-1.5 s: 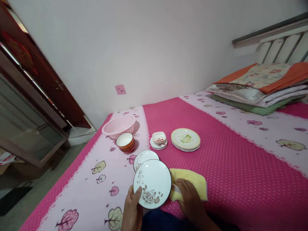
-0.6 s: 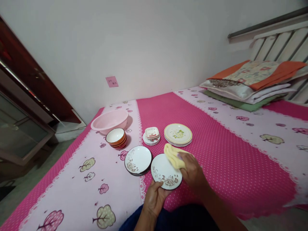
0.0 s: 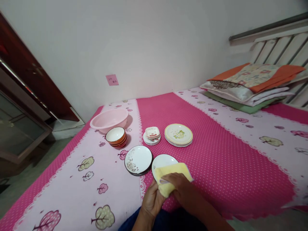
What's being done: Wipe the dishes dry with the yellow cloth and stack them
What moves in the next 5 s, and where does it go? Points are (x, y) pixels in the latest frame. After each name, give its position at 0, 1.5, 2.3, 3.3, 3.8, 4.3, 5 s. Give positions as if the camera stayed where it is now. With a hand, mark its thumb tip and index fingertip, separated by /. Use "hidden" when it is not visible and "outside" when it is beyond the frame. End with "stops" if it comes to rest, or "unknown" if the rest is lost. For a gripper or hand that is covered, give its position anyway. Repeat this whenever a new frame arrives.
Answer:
yellow cloth: (172, 176) (168, 171) (177, 163) (171, 167) hidden hidden (170, 187)
white floral plate with dark rim: (166, 171) (166, 172) (167, 173) (167, 173) (170, 174) (170, 191) (170, 217)
left hand: (163, 182)/(163, 168) (155, 172)/(164, 169) (156, 173)/(163, 166) (153, 171)/(164, 166) (163, 178)/(162, 169) (158, 179)/(162, 176) (169, 197)/(173, 196)
right hand: (174, 187)/(163, 178) (164, 178)/(155, 170) (169, 163)/(163, 155) (169, 179)/(158, 167) unknown

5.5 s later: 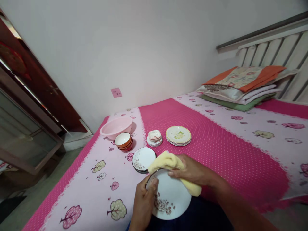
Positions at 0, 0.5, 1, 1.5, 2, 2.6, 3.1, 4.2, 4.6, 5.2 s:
yellow cloth: (172, 167) (180, 181) (188, 189) (181, 192) (188, 193) (189, 183) (175, 187) (180, 201) (172, 190) (169, 176)
white floral plate with dark rim: (168, 194) (156, 178) (163, 180) (159, 177) (162, 184) (166, 173) (157, 186) (166, 190) (170, 209) (163, 199)
left hand: (159, 176)/(162, 173) (144, 172)/(147, 171) (152, 166)/(150, 161) (142, 170)/(140, 167) (145, 165)/(143, 161) (145, 172)/(151, 167) (148, 190)/(148, 168) (160, 210)/(157, 178) (158, 207)/(158, 184) (153, 210)/(152, 183)
right hand: (168, 176)/(161, 170) (172, 169)/(170, 161) (177, 173)/(174, 168) (172, 175)/(172, 164) (176, 176)/(172, 164) (177, 183)/(180, 170) (178, 193)/(168, 179) (170, 224)/(157, 213) (168, 208)/(156, 195) (175, 189)/(167, 169)

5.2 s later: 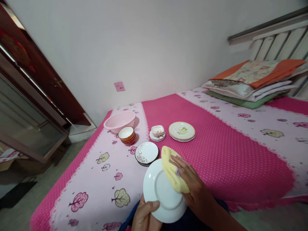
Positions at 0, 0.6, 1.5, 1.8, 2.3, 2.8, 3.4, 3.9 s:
yellow cloth: (173, 169) (174, 198) (188, 193) (187, 203) (179, 200) (178, 188) (173, 218) (197, 213)
white floral plate with dark rim: (166, 191) (167, 188) (160, 187) (162, 188) (165, 185) (167, 205) (160, 201) (162, 220)
left hand: (157, 200)/(155, 175) (146, 189)/(156, 183) (136, 183)/(147, 172) (140, 180)/(152, 171) (155, 184)/(169, 177) (150, 191)/(162, 184) (147, 196)/(162, 187) (142, 207)/(154, 198)
right hand: (179, 182)/(171, 163) (160, 226)/(152, 219) (184, 170)/(177, 164) (182, 188)/(172, 174) (173, 206)/(164, 202) (167, 193)/(159, 186) (169, 226)/(163, 217) (192, 192)/(190, 192)

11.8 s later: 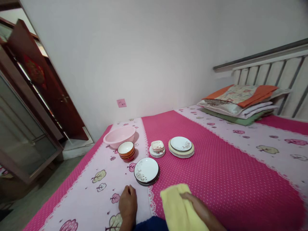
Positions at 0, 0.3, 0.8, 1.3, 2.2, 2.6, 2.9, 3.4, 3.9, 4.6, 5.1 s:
yellow cloth: hidden (186, 156) (183, 170) (184, 169) (180, 174) (176, 175) (175, 175) (176, 167) (184, 169) (174, 153) (164, 158)
white floral plate with dark rim: (146, 170) (146, 170) (146, 170) (146, 170) (148, 172) (148, 171) (149, 168) (155, 161) (165, 170) (160, 161) (161, 159)
left hand: (131, 186)/(133, 194) (131, 186)/(133, 194) (133, 168)/(134, 174) (138, 166)/(136, 166) (137, 167)/(137, 168) (137, 166)/(136, 167) (137, 161)/(136, 162) (143, 157)/(145, 160) (154, 156)/(159, 156) (149, 156)/(152, 153) (150, 156)/(157, 153)

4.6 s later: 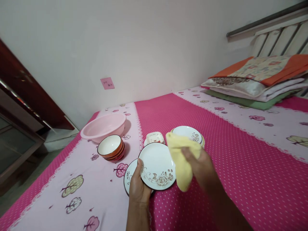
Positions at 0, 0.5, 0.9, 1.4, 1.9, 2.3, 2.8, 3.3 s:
yellow cloth: (183, 158) (165, 167) (182, 158) (172, 187) (166, 181) (198, 163) (177, 161) (173, 164)
white floral plate with dark rim: (158, 166) (160, 164) (166, 169) (162, 165) (164, 166) (161, 168) (176, 185) (174, 186)
left hand: (142, 159)/(147, 153) (143, 159)/(153, 156) (149, 158)/(157, 151) (142, 160)/(156, 157) (142, 159)/(155, 158) (150, 162)/(149, 157) (167, 167)/(166, 157) (169, 172)/(167, 159)
right hand: (182, 148)/(181, 143) (162, 176)/(150, 171) (174, 165)/(165, 155) (162, 176)/(153, 173) (159, 185)/(153, 183) (190, 164)/(180, 159) (179, 167)/(171, 148) (171, 167)/(171, 150)

